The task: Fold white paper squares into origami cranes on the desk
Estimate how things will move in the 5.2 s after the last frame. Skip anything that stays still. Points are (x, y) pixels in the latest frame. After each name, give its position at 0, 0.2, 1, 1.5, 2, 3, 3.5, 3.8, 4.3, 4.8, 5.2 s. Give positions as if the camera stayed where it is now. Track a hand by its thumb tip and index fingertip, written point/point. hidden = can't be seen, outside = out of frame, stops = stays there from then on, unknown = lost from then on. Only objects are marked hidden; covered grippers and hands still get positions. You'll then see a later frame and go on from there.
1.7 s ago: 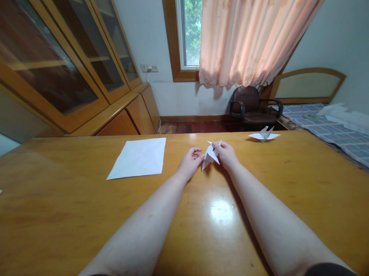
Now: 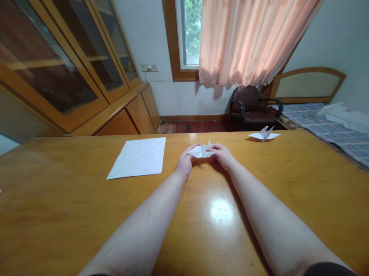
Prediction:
white origami crane: (202, 151) (203, 147) (203, 146) (202, 150) (202, 150) (202, 148) (285, 118) (287, 126) (289, 136) stops
left hand: (196, 151)/(199, 146) (193, 147)/(197, 146) (193, 147)/(194, 148) (199, 150)/(200, 153) (200, 151)/(201, 151) (203, 154)/(196, 143) (201, 156)/(195, 144) (201, 156)/(196, 145) (201, 156)/(196, 146) (191, 152)/(193, 148) (150, 153)/(137, 153)
right hand: (207, 150)/(209, 151) (209, 146)/(211, 149) (216, 140)/(216, 144) (209, 147)/(209, 150) (206, 149)/(208, 151) (206, 150)/(205, 150) (289, 124)/(290, 125) unknown

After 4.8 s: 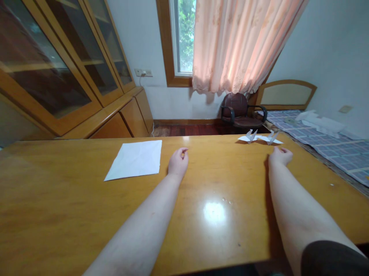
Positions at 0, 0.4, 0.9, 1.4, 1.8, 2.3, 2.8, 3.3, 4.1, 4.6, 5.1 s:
white paper square: (137, 159) (137, 159) (137, 159) (137, 160) (139, 158) (131, 136) (198, 164) (200, 164) (198, 158) (195, 156) (194, 153)
left hand: (186, 153)/(188, 150) (146, 155)/(134, 156) (129, 163)/(108, 169) (129, 163)/(112, 165) (121, 161)/(118, 165) (111, 152)/(115, 152) (179, 162)/(177, 152) (178, 164)/(185, 162) (179, 162)/(181, 163) (175, 159)/(177, 158) (175, 158)/(176, 157)
right hand: (276, 147)/(282, 149) (226, 152)/(226, 158) (215, 155)/(217, 162) (214, 155)/(216, 162) (214, 156)/(216, 162) (214, 155)/(216, 161) (215, 152)/(216, 153) (215, 160)/(213, 158) (223, 150)/(211, 158) (215, 164)/(208, 157) (213, 158)/(213, 162)

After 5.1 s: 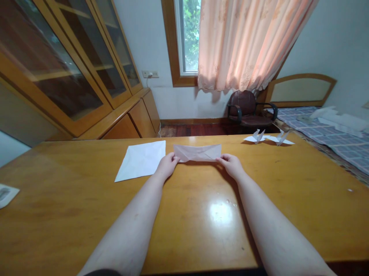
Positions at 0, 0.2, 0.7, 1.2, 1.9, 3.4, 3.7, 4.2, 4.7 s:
white paper square: (198, 154) (199, 154) (200, 158) (202, 162) stops
left hand: (179, 158)/(180, 157) (182, 161)/(180, 152) (182, 165)/(177, 150) (196, 171)/(199, 164) (186, 166)/(184, 155) (185, 168)/(185, 171) (185, 168)/(185, 170) (191, 176)/(192, 165) (193, 178)/(194, 163)
right hand: (217, 159)/(217, 162) (218, 158)/(220, 163) (218, 161)/(220, 162) (210, 166)/(207, 157) (207, 166)/(216, 154) (220, 168)/(224, 159) (222, 168)/(224, 158) (221, 163)/(222, 155) (221, 162)/(221, 155)

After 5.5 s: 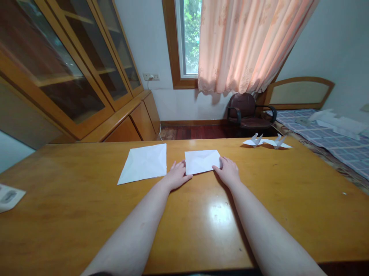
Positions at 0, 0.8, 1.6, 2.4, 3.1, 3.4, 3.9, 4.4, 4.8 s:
left hand: (192, 176)/(194, 165) (190, 171)/(196, 168) (184, 171)/(192, 163) (184, 165)/(182, 152) (183, 167)/(181, 156) (182, 165)/(178, 153) (184, 166)/(187, 163) (197, 182)/(200, 168) (198, 184)/(201, 168)
right hand: (214, 166)/(220, 158) (215, 166)/(221, 157) (213, 169)/(207, 166) (214, 163)/(213, 166) (215, 166)/(218, 169) (215, 166)/(219, 168) (216, 166)/(219, 165) (218, 165)/(218, 168) (219, 165)/(225, 159)

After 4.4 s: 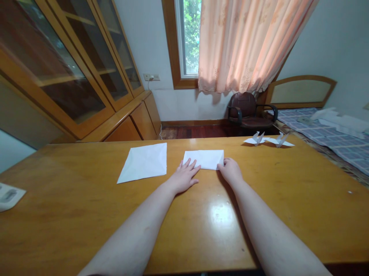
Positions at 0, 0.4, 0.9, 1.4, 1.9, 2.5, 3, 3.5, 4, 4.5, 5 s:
white paper square: (204, 159) (204, 160) (205, 160) (204, 160) (191, 167) (191, 169) (192, 165) (200, 160) (201, 160) (195, 152) (198, 159)
left hand: (198, 181)/(201, 167) (199, 183)/(202, 168) (201, 184)/(204, 168) (200, 184)/(203, 170) (200, 183)/(204, 171) (185, 167)/(177, 158) (179, 161)/(169, 155) (188, 168)/(184, 155) (190, 170)/(180, 149) (185, 163)/(180, 151) (185, 170)/(191, 162)
right hand: (219, 164)/(220, 167) (221, 164)/(227, 158) (201, 178)/(200, 165) (213, 166)/(219, 156) (207, 172)/(205, 166) (207, 173)/(204, 167) (208, 171)/(207, 164) (217, 165)/(217, 160) (216, 165)/(218, 160) (216, 165)/(222, 155) (214, 165)/(225, 149)

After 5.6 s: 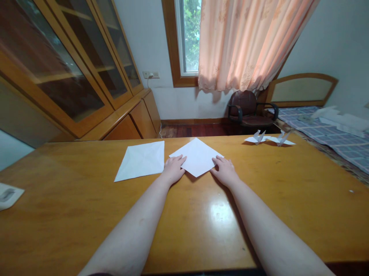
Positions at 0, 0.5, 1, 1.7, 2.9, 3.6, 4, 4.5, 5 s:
left hand: (184, 168)/(187, 158) (181, 166)/(184, 159) (177, 161)/(180, 160) (176, 160)/(175, 158) (200, 178)/(200, 164) (192, 172)/(181, 160) (189, 168)/(177, 159) (182, 162)/(175, 157) (180, 162)/(178, 156)
right hand: (211, 168)/(212, 159) (218, 163)/(216, 163) (222, 160)/(222, 162) (223, 160)/(227, 164) (202, 177)/(200, 163) (210, 169)/(214, 157) (216, 164)/(224, 155) (219, 162)/(221, 157) (220, 163)/(219, 160)

